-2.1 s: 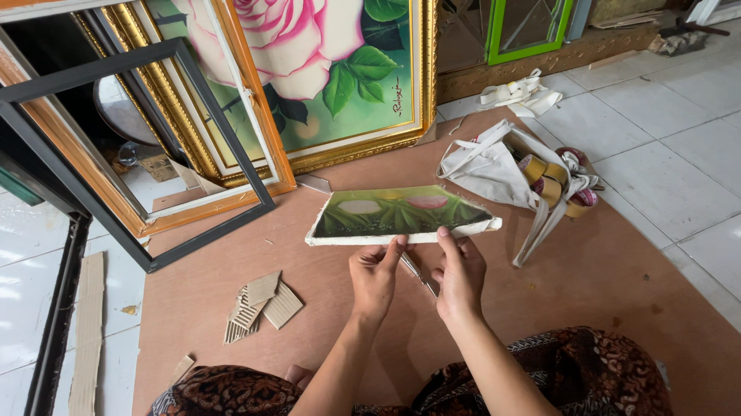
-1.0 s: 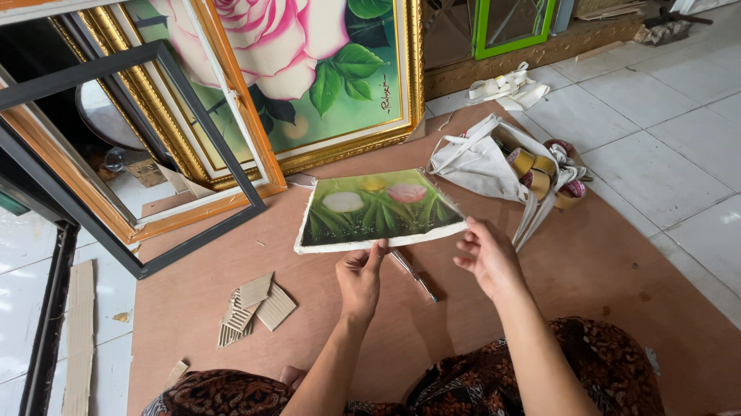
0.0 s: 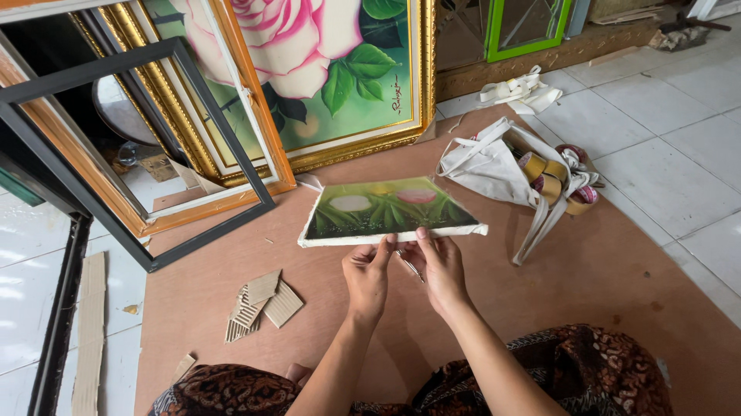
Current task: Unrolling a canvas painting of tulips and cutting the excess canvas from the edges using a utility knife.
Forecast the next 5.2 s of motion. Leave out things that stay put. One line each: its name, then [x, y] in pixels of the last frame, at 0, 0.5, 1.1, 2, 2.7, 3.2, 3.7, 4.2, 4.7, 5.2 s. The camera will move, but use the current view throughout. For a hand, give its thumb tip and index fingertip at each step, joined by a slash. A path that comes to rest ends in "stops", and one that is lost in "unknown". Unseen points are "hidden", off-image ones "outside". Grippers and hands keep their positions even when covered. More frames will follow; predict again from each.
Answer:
small tulip painting on board: [388, 213] [380, 214] [380, 208] [377, 197] [371, 220] [362, 228] stops
metal stapler with blue tips: [412, 269] [412, 269] [412, 269] [412, 275] [382, 208] [356, 202] [374, 198] [390, 195] [382, 183] [379, 177]
left hand: [396, 234]/[401, 250] [395, 163]/[404, 180] [386, 164]/[396, 185] [387, 142]/[377, 142] [381, 178]/[371, 159] [384, 188]/[365, 173] [373, 179]/[360, 171] [381, 187]/[365, 172] stops
right hand: [416, 224]/[414, 233] [411, 161]/[405, 181] [401, 157]/[399, 164] [399, 276]/[411, 261] [387, 181]/[385, 145] [397, 195]/[380, 159] [392, 205]/[377, 156] [410, 188]/[401, 143] [410, 197]/[395, 155] [406, 195]/[392, 152]

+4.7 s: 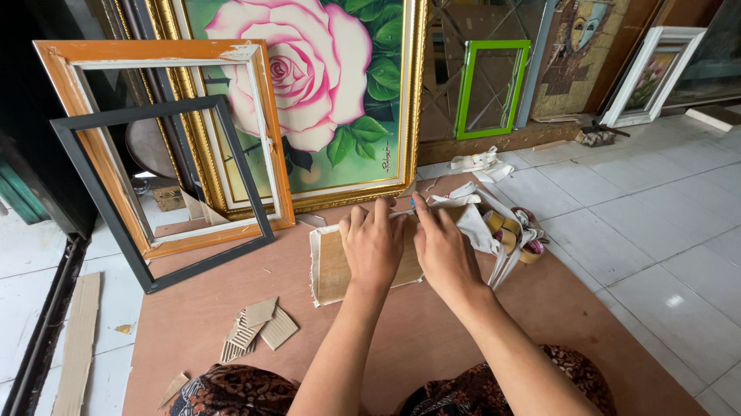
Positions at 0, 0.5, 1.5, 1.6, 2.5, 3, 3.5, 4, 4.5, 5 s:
small tulip painting on board: [387, 252] [386, 249] [385, 249] [385, 248] [386, 249] [388, 251] [412, 232] [398, 257] [394, 266] [405, 263]
metal stapler with blue tips: [416, 210] [412, 207] [447, 251] [443, 235] [418, 203] [417, 271] [417, 316] [395, 306] stops
left hand: [403, 220]/[391, 206] [403, 219]/[391, 206] [404, 219]/[391, 210] [405, 220]/[391, 210] [404, 220]/[391, 209] [404, 219]/[391, 207] [384, 207]/[388, 205] [326, 248]/[331, 247] [405, 303]/[395, 302] [407, 267]/[407, 285]
right hand: [423, 228]/[414, 196] [421, 227]/[411, 195] [433, 202]/[440, 220] [433, 213]/[430, 214] [425, 219]/[414, 193] [423, 219]/[413, 196] [409, 292]/[408, 295] [392, 291]/[403, 295] [405, 272]/[400, 293] [412, 262]/[412, 281]

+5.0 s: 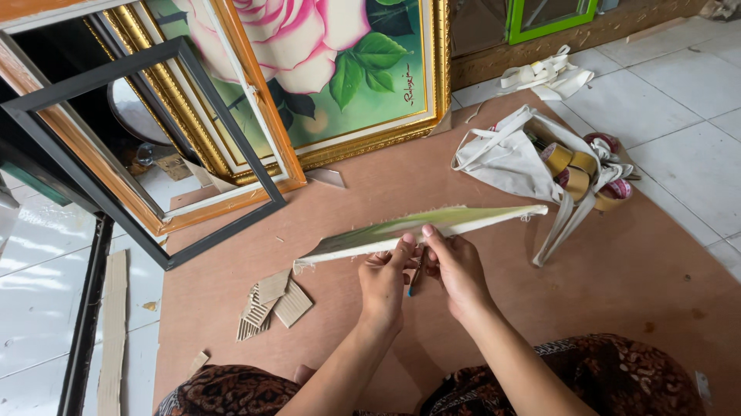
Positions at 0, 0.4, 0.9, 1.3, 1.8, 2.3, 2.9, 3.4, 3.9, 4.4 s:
small tulip painting on board: [415, 229] [406, 211] [390, 218] [386, 213] [384, 218] [389, 216] [389, 214] [387, 215] stops
metal stapler with blue tips: [416, 275] [416, 275] [416, 275] [416, 275] [416, 275] [416, 275] [416, 275] [428, 276] [392, 205] [377, 182]
left hand: [415, 235]/[415, 256] [401, 213]/[402, 233] [385, 192]/[387, 213] [387, 180]/[390, 198] [392, 212]/[394, 217] [389, 197]/[389, 188] [393, 191]/[390, 193] [392, 196]/[388, 185] [389, 188]/[376, 168] [390, 187]/[378, 167]
right hand: [424, 226]/[426, 248] [411, 204]/[412, 225] [399, 180]/[402, 203] [398, 176]/[399, 196] [400, 175]/[399, 194] [397, 178]/[402, 190] [419, 191]/[415, 200] [420, 255]/[431, 258] [402, 192]/[396, 156] [394, 187]/[384, 162]

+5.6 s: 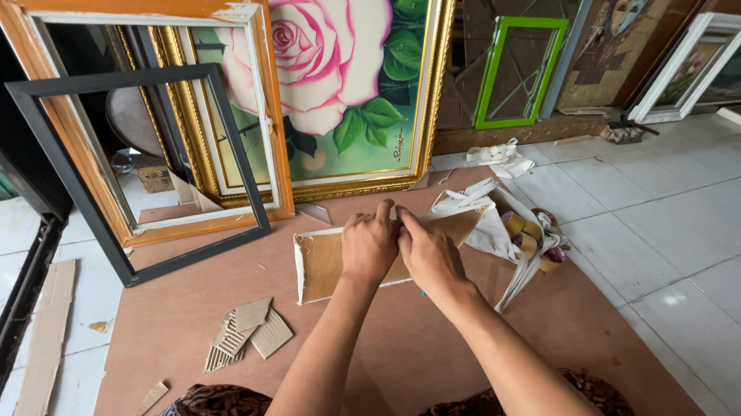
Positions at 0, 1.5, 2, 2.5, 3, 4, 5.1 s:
small tulip painting on board: [388, 252] [385, 255] [396, 251] [400, 242] [410, 232] [397, 259] [390, 243]
metal stapler with blue tips: [421, 289] [427, 219] [431, 321] [449, 317] stops
left hand: [394, 228]/[390, 207] [396, 229]/[388, 215] [394, 224]/[397, 221] [337, 209]/[339, 202] [373, 268]/[377, 270] [356, 285]/[348, 305] [391, 221]/[394, 240]
right hand: [402, 232]/[395, 210] [416, 235]/[408, 211] [413, 300]/[407, 313] [442, 249]/[426, 250] [403, 272]/[415, 261] [416, 289]/[414, 303] [400, 220]/[398, 234]

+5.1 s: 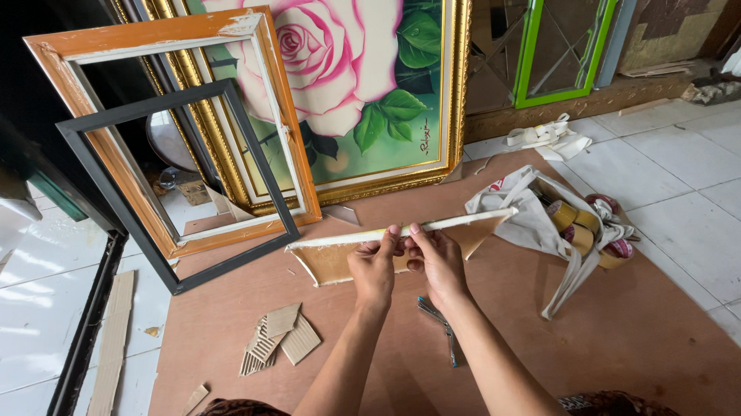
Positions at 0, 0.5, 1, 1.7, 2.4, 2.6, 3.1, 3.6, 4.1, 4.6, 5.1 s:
small tulip painting on board: [399, 247] [412, 259] [413, 269] [416, 272] [401, 262] [400, 264] [395, 265] [400, 269] [403, 267] [403, 270] [394, 278]
metal stapler with blue tips: [445, 328] [445, 328] [445, 328] [445, 328] [445, 328] [434, 310] [422, 248] [383, 240] [386, 245] [390, 258] [416, 290]
left hand: [398, 224]/[403, 244] [417, 252]/[424, 265] [415, 294]/[426, 307] [424, 256]/[428, 272] [414, 234]/[424, 254] [410, 237]/[425, 253] [404, 233]/[417, 244] [406, 238]/[411, 270] [408, 242]/[416, 268] [409, 241]/[416, 266] [410, 240]/[409, 275]
right hand: [409, 222]/[409, 236] [422, 243]/[425, 259] [421, 281]/[422, 298] [423, 253]/[434, 271] [439, 237]/[421, 270] [422, 318]/[433, 299] [434, 243]/[439, 212] [419, 244]/[408, 216] [414, 249]/[409, 221] [414, 252]/[409, 223] [434, 256]/[425, 219]

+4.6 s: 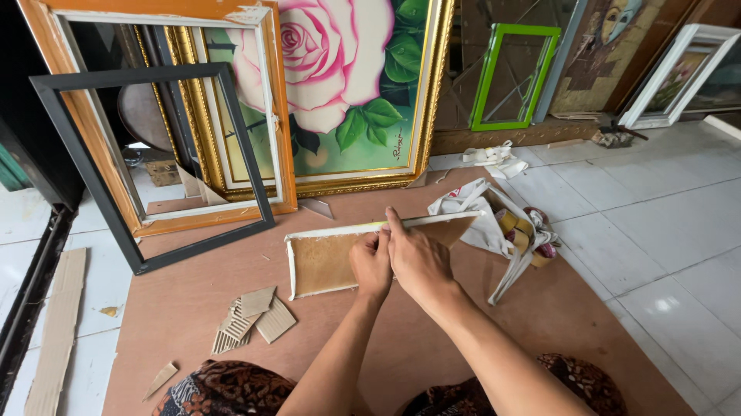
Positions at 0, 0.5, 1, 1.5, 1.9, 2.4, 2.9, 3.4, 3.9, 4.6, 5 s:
metal stapler with blue tips: [388, 228] [413, 245] [402, 219] [426, 217] [444, 215] [388, 208] [384, 215] [410, 161] [404, 244] stops
left hand: [384, 230]/[389, 252] [390, 225]/[388, 256] [390, 227]/[391, 256] [387, 231]/[390, 257] [393, 228]/[396, 256] [389, 233]/[396, 255] [388, 236]/[393, 262] [391, 233]/[402, 243] [388, 231]/[392, 256] stops
right hand: [393, 235]/[388, 212] [412, 238]/[405, 207] [409, 240]/[402, 213] [405, 240]/[399, 214] [439, 213]/[432, 206] [396, 227]/[394, 219] [398, 230]/[398, 223] [394, 192]/[401, 191] [406, 242]/[398, 213] stops

